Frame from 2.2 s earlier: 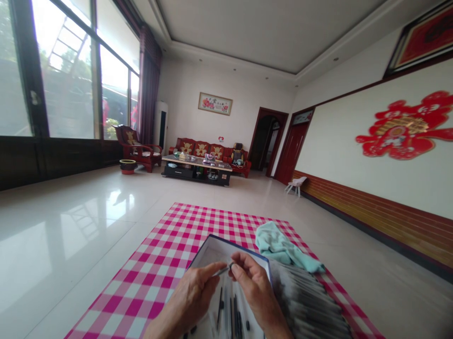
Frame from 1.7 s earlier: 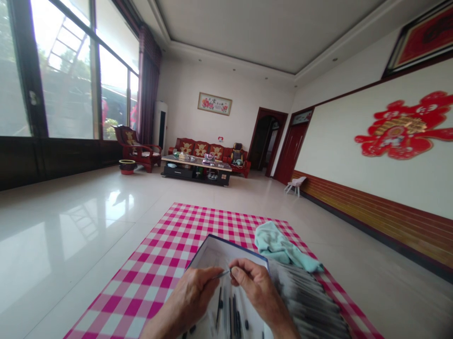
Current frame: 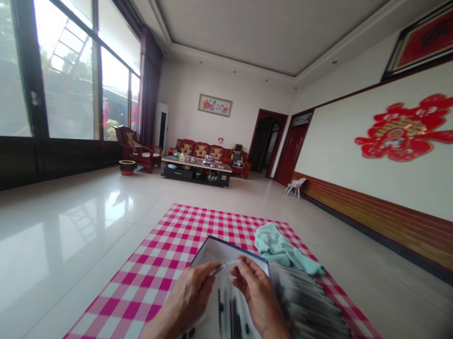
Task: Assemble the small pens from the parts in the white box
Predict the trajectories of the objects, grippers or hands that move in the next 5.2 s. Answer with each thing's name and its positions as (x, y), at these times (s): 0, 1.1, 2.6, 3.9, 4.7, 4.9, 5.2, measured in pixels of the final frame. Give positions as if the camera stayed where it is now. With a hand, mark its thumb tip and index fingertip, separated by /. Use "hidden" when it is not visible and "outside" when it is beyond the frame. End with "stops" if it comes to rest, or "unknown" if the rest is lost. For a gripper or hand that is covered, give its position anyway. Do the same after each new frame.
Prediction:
clear pen: (219, 269) (225, 279) (226, 271) hidden hidden hidden hidden
left hand: (212, 276)/(223, 268) (227, 279)/(229, 297) (221, 278)/(230, 274) (216, 268)/(219, 263) (209, 262)/(214, 261) stops
right hand: (239, 262)/(237, 258) (238, 268)/(231, 255) (235, 264)/(227, 264) (310, 284)/(298, 278) (316, 325)/(298, 306) (307, 306)/(293, 295) (257, 295)/(246, 291)

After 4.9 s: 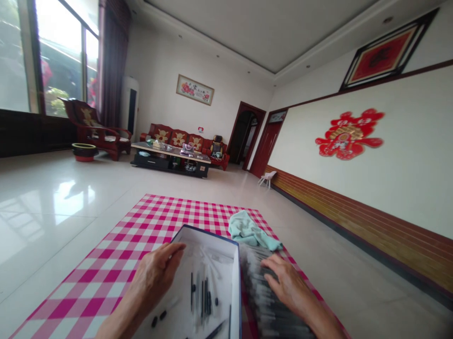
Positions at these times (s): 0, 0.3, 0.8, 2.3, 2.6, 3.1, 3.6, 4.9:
clear pen barrel: hidden hidden hidden (183, 248) (192, 257) (194, 267) (194, 263) (186, 250)
thin ink refill: hidden hidden hidden hidden (219, 270) (213, 253) (211, 254) hidden
left hand: (183, 249)/(187, 247) (183, 249)/(187, 248) (182, 251)/(189, 249) (184, 251)/(190, 245) (192, 260)/(201, 255) (200, 269)/(203, 275) (198, 265)/(204, 267) (184, 254)/(193, 241)
right hand: (268, 275)/(257, 268) (228, 273)/(218, 270) (211, 279)/(215, 277) unknown

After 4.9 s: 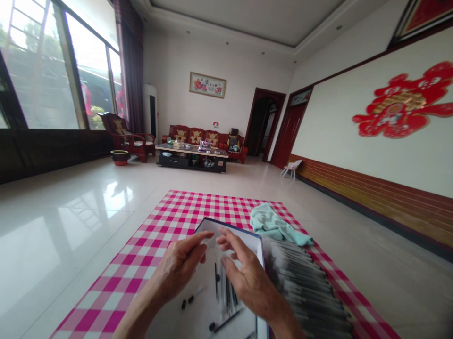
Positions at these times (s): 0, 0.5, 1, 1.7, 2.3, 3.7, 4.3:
clear pen barrel: (206, 241) hidden hidden (216, 251) (215, 251) (221, 257) (221, 257)
left hand: (204, 245)/(212, 233) (197, 240)/(207, 235) (201, 244)/(209, 238) (217, 253)/(222, 256) (217, 254)/(221, 260) (219, 258)/(219, 270) (219, 259)/(218, 272)
right hand: (227, 257)/(218, 232) (234, 283)/(221, 285) (217, 327)/(203, 321) (227, 246)/(224, 241) (225, 251)/(221, 247) (225, 250)/(227, 266) (224, 248)/(226, 267)

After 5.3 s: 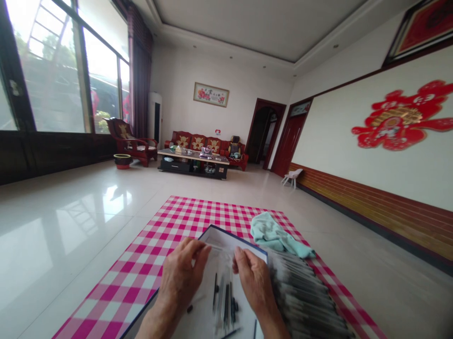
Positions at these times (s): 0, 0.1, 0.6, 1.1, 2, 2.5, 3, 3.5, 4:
clear pen barrel: (219, 249) (212, 241) (196, 252) (198, 240) (217, 255) (217, 260) (217, 263) (222, 260) (219, 255)
clear pen cap: hidden hidden hidden hidden (230, 250) (228, 255) (225, 259) (228, 256) (228, 248)
left hand: (210, 249)/(210, 251) (206, 243)/(206, 258) (206, 244)/(208, 237) (198, 241)/(203, 235) (214, 261)/(217, 273) (213, 267)/(220, 279) (214, 266)/(218, 282) (213, 263)/(216, 277) (211, 260)/(215, 240)
right hand: (237, 248)/(235, 268) (238, 246)/(234, 266) (198, 286)/(186, 311) (201, 297)/(195, 295) (236, 246)/(232, 245) (232, 248)/(226, 249) (228, 250)/(221, 253) (229, 248)/(224, 255) (220, 255)/(215, 251)

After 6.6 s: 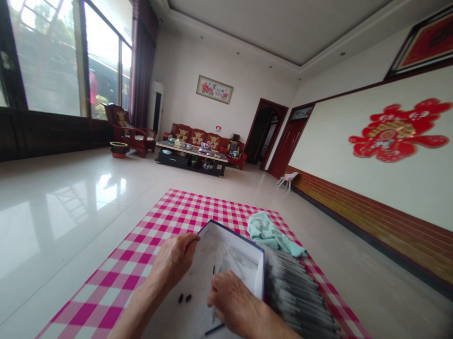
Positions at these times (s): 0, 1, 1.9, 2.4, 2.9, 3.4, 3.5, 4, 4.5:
clear pen barrel: hidden (217, 256) (224, 254) (209, 249) hidden hidden hidden (218, 256) (218, 259)
small black pen end piece: hidden hidden hidden hidden hidden hidden (231, 251) (225, 254) (223, 257)
left hand: (196, 238)/(202, 240) (217, 257)/(223, 265) (223, 256)/(228, 259) (208, 247)/(210, 256) (211, 251)/(218, 249) (213, 254)/(222, 249) (214, 254)/(222, 248) (216, 257)/(223, 259) (217, 259)/(221, 262)
right hand: (214, 299)/(211, 304) (231, 249)/(229, 245) (227, 248)/(227, 255) unknown

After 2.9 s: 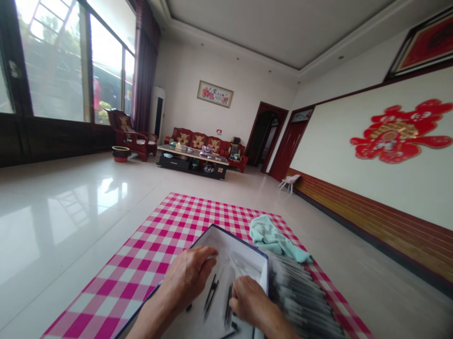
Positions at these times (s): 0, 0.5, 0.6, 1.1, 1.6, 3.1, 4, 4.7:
clear pen barrel: hidden hidden hidden (219, 263) (219, 266) (223, 272) hidden hidden
small black pen end piece: hidden hidden (232, 257) (227, 260) (224, 264) (229, 274) hidden hidden
left hand: (212, 258)/(219, 255) (214, 260)/(223, 255) (215, 260)/(223, 254) (218, 264)/(224, 266) (218, 266)/(223, 269) (224, 271)/(219, 288) (216, 265)/(213, 279) (209, 261)/(213, 266)
right hand: (239, 298)/(235, 299) (235, 266)/(229, 266) (236, 256)/(230, 253) (231, 259)/(225, 254) (228, 263)/(222, 258) (234, 263)/(231, 280) (240, 279)/(235, 287) (246, 293)/(234, 296)

